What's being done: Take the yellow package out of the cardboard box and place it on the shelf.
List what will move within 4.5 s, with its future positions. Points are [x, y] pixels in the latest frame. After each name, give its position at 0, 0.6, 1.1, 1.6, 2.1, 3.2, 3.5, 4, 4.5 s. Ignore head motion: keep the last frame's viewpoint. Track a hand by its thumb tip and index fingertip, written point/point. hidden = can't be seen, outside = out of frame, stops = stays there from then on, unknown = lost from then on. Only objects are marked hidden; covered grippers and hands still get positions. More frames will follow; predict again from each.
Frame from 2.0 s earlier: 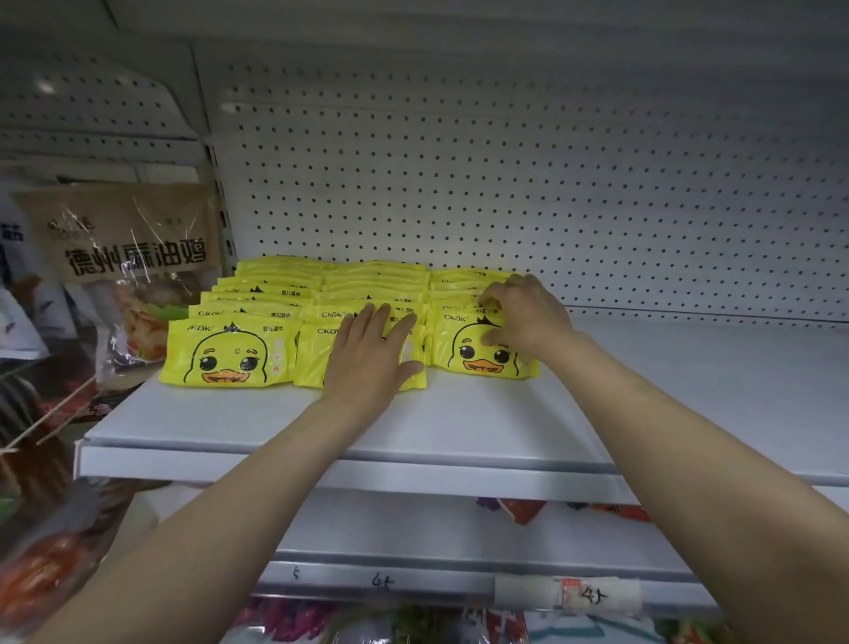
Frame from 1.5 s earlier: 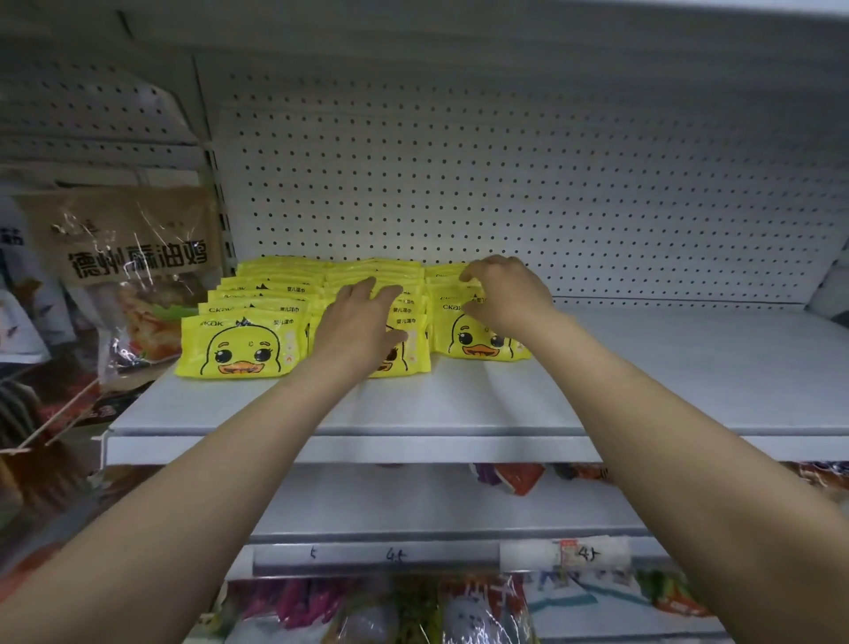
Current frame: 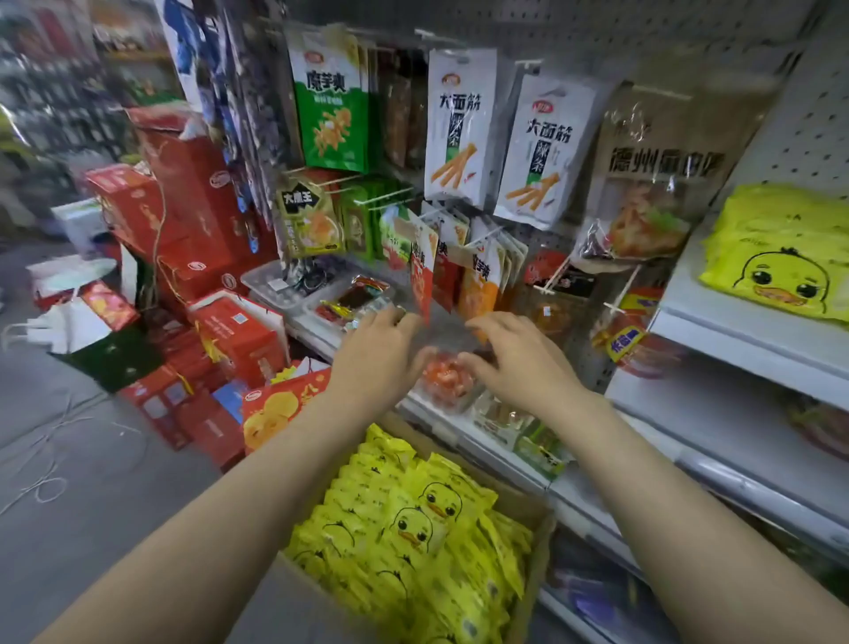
yellow duck package: [442, 498] [442, 498] [440, 492] [440, 505] [471, 500] outside outside outside outside
yellow duck package: hidden hidden [461, 541] [465, 537] [531, 550] outside outside outside outside
left hand: [432, 348]/[418, 323] [412, 461]/[408, 445] [432, 497]/[422, 461] [425, 512]/[414, 504] [469, 509]/[441, 482] outside outside outside outside
right hand: [458, 354]/[467, 322] [449, 485]/[458, 471] [448, 566]/[476, 543] [465, 559]/[480, 546] [539, 533]/[532, 535] outside outside outside outside

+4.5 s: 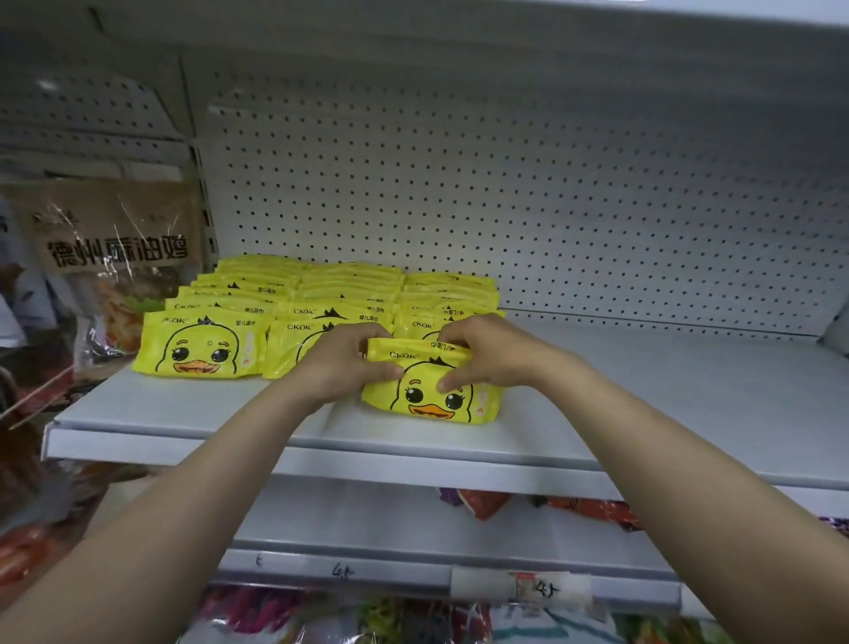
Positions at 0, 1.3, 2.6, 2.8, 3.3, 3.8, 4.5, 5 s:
yellow duck package: [432, 382] [444, 369] stops
left hand: [406, 375]/[399, 349] [357, 369]/[353, 317] outside outside outside outside outside outside
right hand: [436, 389]/[444, 360] [448, 365]/[441, 314] outside outside outside outside outside outside

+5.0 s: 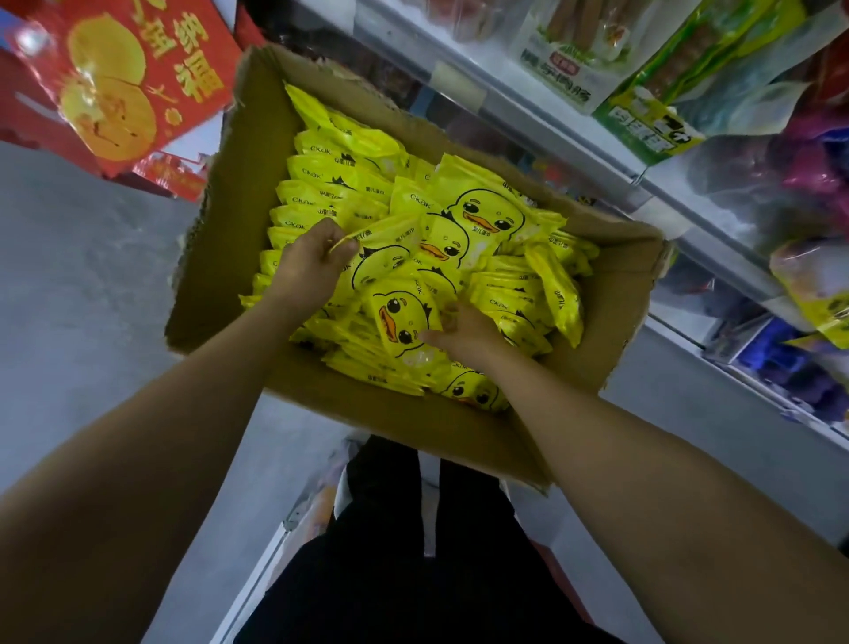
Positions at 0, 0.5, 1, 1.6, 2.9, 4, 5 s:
yellow duck package: [378, 256] [386, 273] [646, 305] hidden hidden hidden hidden
yellow duck package: [409, 323] [435, 328] [780, 341] hidden hidden hidden hidden
left hand: [353, 242]/[343, 254] [389, 291]/[343, 248] [672, 403]/[642, 320] unknown
right hand: [417, 333]/[443, 311] [439, 327]/[445, 323] [802, 368]/[783, 334] unknown

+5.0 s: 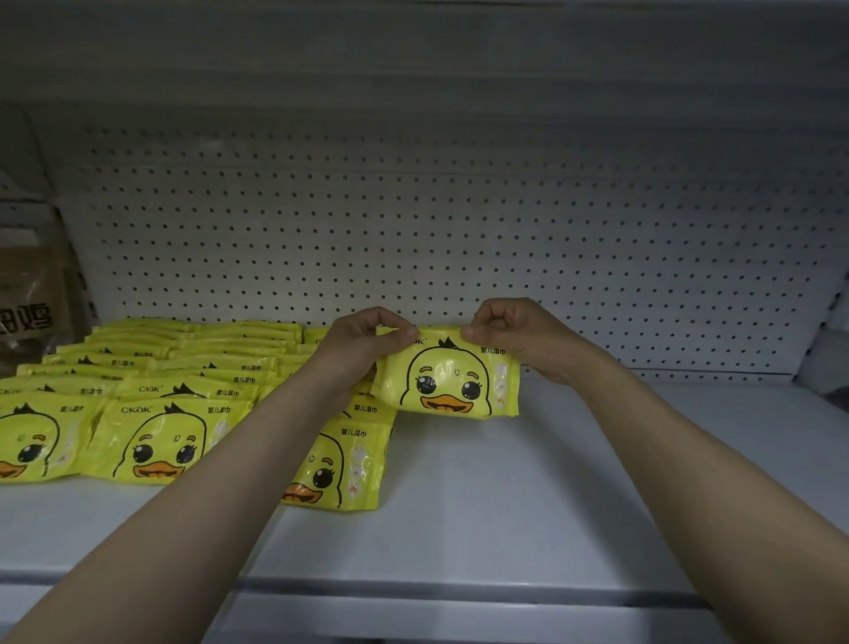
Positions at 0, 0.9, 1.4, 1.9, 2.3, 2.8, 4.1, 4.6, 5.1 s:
yellow duck package: [447, 373] [460, 371] [452, 364] [448, 366] [425, 373] stops
left hand: [417, 335]/[411, 332] [403, 369]/[392, 347] [402, 375]/[389, 345] [398, 365]/[379, 343] [311, 356]/[305, 313] outside outside outside outside
right hand: [461, 335]/[474, 337] [453, 370]/[455, 343] [447, 358]/[453, 328] [435, 341]/[452, 311] [368, 330]/[388, 296] [49, 534]/[109, 435] outside outside outside

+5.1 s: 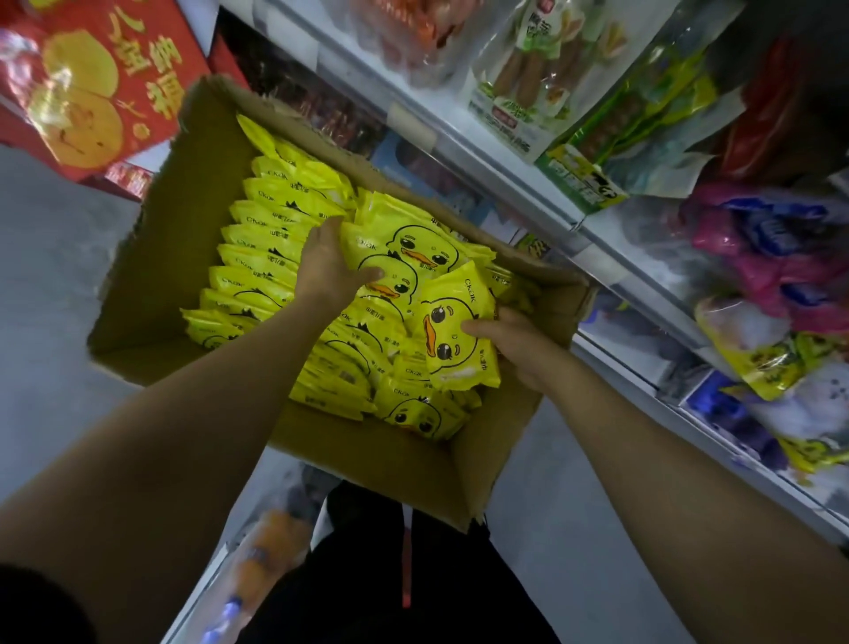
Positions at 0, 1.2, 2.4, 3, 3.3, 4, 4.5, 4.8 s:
yellow duck package: [383, 272] [670, 505] hidden hidden hidden hidden hidden hidden
yellow duck package: [454, 328] outside hidden hidden hidden hidden hidden hidden
left hand: [383, 276]/[338, 223] [609, 491]/[610, 439] unknown
right hand: [459, 325]/[460, 312] [828, 523]/[814, 445] unknown

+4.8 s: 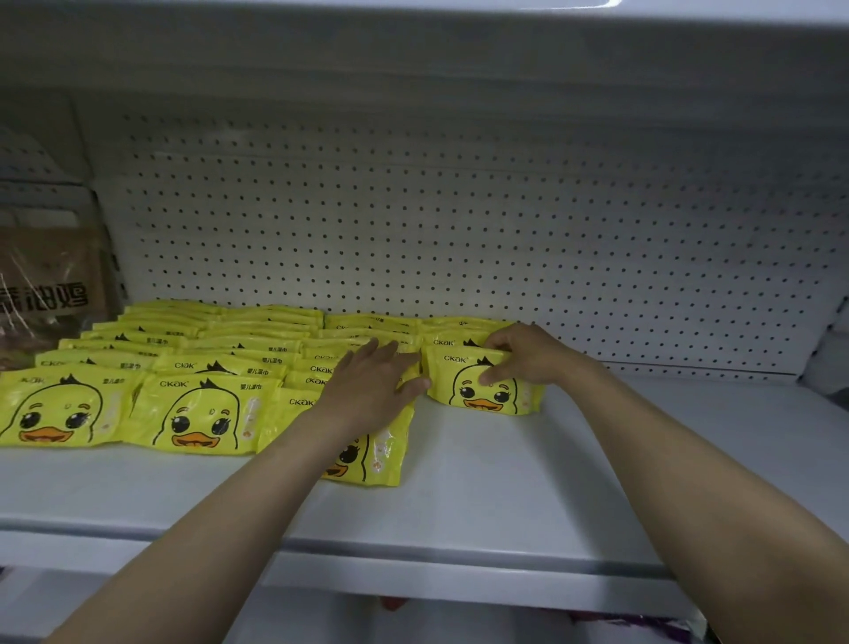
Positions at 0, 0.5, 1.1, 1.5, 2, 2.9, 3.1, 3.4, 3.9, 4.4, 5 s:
yellow duck package: [483, 380] [471, 375] [451, 383] [380, 498] [380, 498] hidden hidden hidden hidden hidden hidden
left hand: [426, 378]/[418, 350] [424, 377]/[416, 350] [407, 371]/[395, 341] [281, 405]/[269, 342] outside outside outside outside outside outside outside
right hand: [477, 384]/[480, 363] [467, 374]/[475, 339] [460, 363]/[474, 330] [348, 383]/[369, 329] outside outside outside outside outside outside outside

